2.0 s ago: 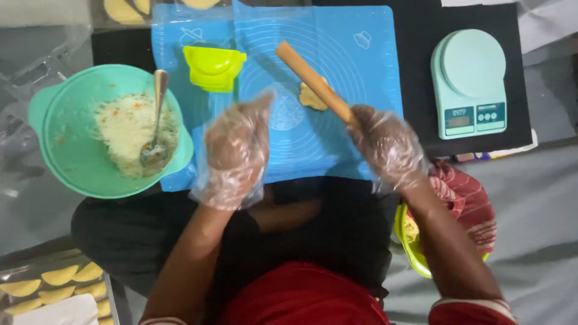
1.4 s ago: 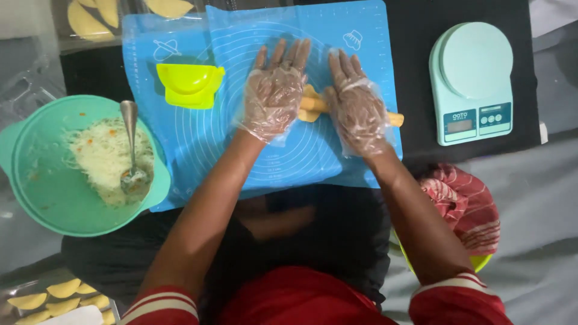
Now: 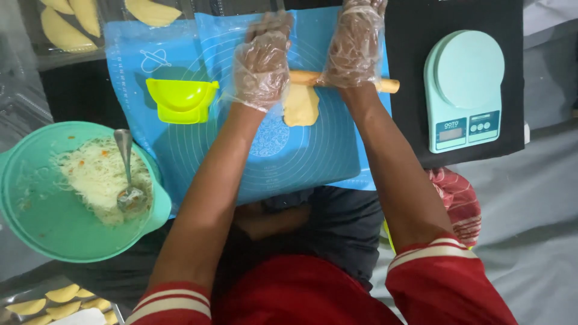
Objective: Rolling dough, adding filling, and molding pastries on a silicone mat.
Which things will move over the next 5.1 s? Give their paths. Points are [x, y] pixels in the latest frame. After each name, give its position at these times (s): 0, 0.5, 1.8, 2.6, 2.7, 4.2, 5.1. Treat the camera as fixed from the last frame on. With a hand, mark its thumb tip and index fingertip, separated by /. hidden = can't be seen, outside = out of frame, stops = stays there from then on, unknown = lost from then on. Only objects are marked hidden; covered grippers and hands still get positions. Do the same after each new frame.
wooden rolling pin: [327, 80] [321, 100] [321, 86] [319, 107] [318, 109] [316, 140] [322, 129]
left hand: [278, 42]/[288, 18] [283, 76]/[278, 41] [288, 85]/[299, 59] [300, 97]/[295, 63] [297, 102]/[293, 67] [283, 161]/[285, 123] [329, 80]/[343, 51]
right hand: [345, 26]/outside [334, 58]/[345, 20] [317, 86]/[316, 71] [305, 103]/[309, 67] [302, 111]/[310, 70] [326, 160]/[311, 134] [327, 140]/[333, 122]

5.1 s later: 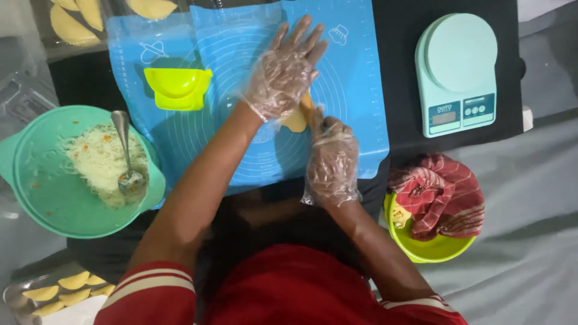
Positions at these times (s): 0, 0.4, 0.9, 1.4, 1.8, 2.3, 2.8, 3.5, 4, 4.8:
wooden rolling pin: [312, 116] [324, 111] [330, 87] [317, 90] [312, 104] [310, 114] [308, 119] [306, 122] [302, 129] [299, 137]
left hand: [319, 69]/[330, 37] [343, 67]/[361, 30] [296, 52]/[291, 16] [279, 94]/[282, 58] [263, 107]/[277, 77] [255, 118]/[271, 92] [251, 124]/[268, 97] [253, 128]/[272, 102] [248, 135]/[267, 107] [246, 148]/[263, 119]
right hand: [318, 126]/[322, 108] [333, 111]/[343, 126] [332, 94]/[325, 73] [310, 98]/[305, 72] [313, 117]/[298, 91] [310, 131]/[294, 103] [307, 138]/[292, 109] [312, 148]/[290, 115] [313, 159]/[295, 120] [310, 166]/[289, 136]

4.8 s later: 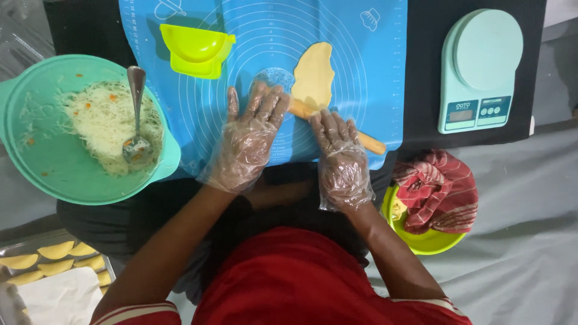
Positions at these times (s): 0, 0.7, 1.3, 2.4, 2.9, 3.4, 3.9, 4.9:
wooden rolling pin: [322, 118] [312, 142] [319, 144] [351, 144] [331, 129] [339, 133] [335, 122] [340, 122]
left hand: [264, 124]/[287, 95] [273, 126]/[284, 101] [355, 112]/[340, 53] [394, 124]/[403, 65] [366, 90]/[345, 29] [376, 85]/[382, 28] [305, 49]/[299, 12] [365, 61]/[363, 17]
right hand: [328, 151]/[312, 116] [318, 170]/[323, 144] [314, 169]/[308, 165] [348, 180]/[347, 188] [331, 160]/[318, 167] [339, 158]/[330, 171] [342, 162]/[330, 171] [335, 154]/[330, 177]

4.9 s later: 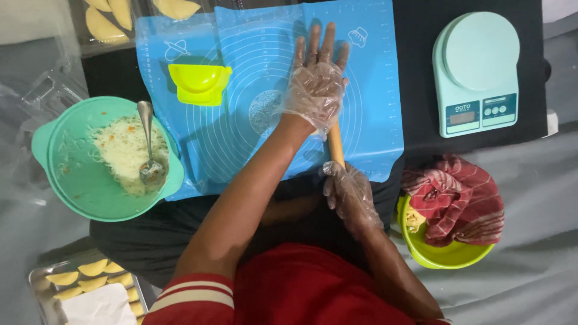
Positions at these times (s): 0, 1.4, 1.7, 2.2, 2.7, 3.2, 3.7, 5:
wooden rolling pin: [333, 134] [304, 127] [294, 134] [281, 127] [265, 118] [282, 123] [269, 112] [253, 102]
left hand: [353, 75]/[347, 35] [298, 154]/[288, 144] [295, 154]/[277, 145] [280, 155]/[272, 147] [268, 148]/[259, 133] [276, 152]/[268, 133] [259, 139]/[253, 131] [245, 123]/[238, 121]
right hand: [330, 163]/[327, 186] [354, 119]/[347, 107] [290, 61]/[279, 25] [243, 87]/[247, 26] [210, 80]/[221, 11] [292, 22]/outside [249, 43]/outside [248, 27]/outside

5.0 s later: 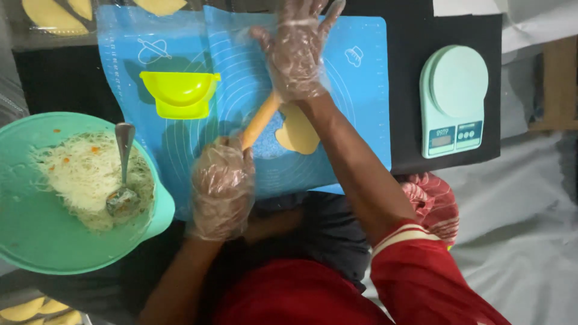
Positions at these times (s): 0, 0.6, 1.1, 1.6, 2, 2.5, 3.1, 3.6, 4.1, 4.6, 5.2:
wooden rolling pin: [257, 125] [347, 143] [361, 125] [369, 97] [365, 106] [354, 120] [343, 145] [335, 156] [328, 167] [362, 126] [358, 138]
left hand: [247, 147]/[239, 144] [301, 164]/[306, 147] [361, 102]/[350, 51] [362, 46]/[362, 11] [339, 54]/[347, 13] [324, 113]/[322, 75] [305, 146]/[306, 109] [293, 159]/[295, 122] [282, 172]/[282, 137] [302, 143]/[302, 103] [312, 151]/[316, 120]
right hand: [252, 39]/outside [344, 160]/[346, 139] [348, 109]/[363, 116] [378, 90]/[376, 58] [355, 100]/[357, 85] [340, 111]/[336, 97] [328, 136]/[329, 137] [319, 159]/[317, 138] [320, 169]/[311, 150] [342, 115]/[347, 138] [341, 140]/[335, 124]

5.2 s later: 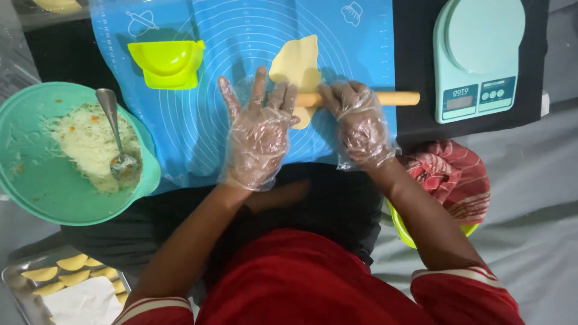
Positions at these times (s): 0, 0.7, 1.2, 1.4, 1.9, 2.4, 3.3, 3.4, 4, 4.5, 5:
wooden rolling pin: [345, 99] [341, 124] [341, 139] [315, 137] [287, 148] [266, 136] [267, 135] [270, 132] [248, 132] [275, 138] [254, 130]
left hand: [296, 116]/[297, 81] [297, 144]/[294, 110] [314, 198]/[309, 177] [332, 199]/[321, 172] [291, 184]/[290, 177] [269, 181]/[273, 172] [277, 185]/[272, 184] [276, 184]/[275, 183] [256, 183]/[253, 178] [284, 183]/[285, 187] [263, 180]/[259, 177]
right hand: [329, 103]/[320, 85] [333, 133]/[321, 113] [334, 150]/[333, 125] [300, 148]/[317, 105] [288, 63]/[276, 29] [213, 84]/outside [253, 54]/outside [241, 64]/[249, 0] [195, 65]/outside [254, 58]/outside [195, 55]/outside

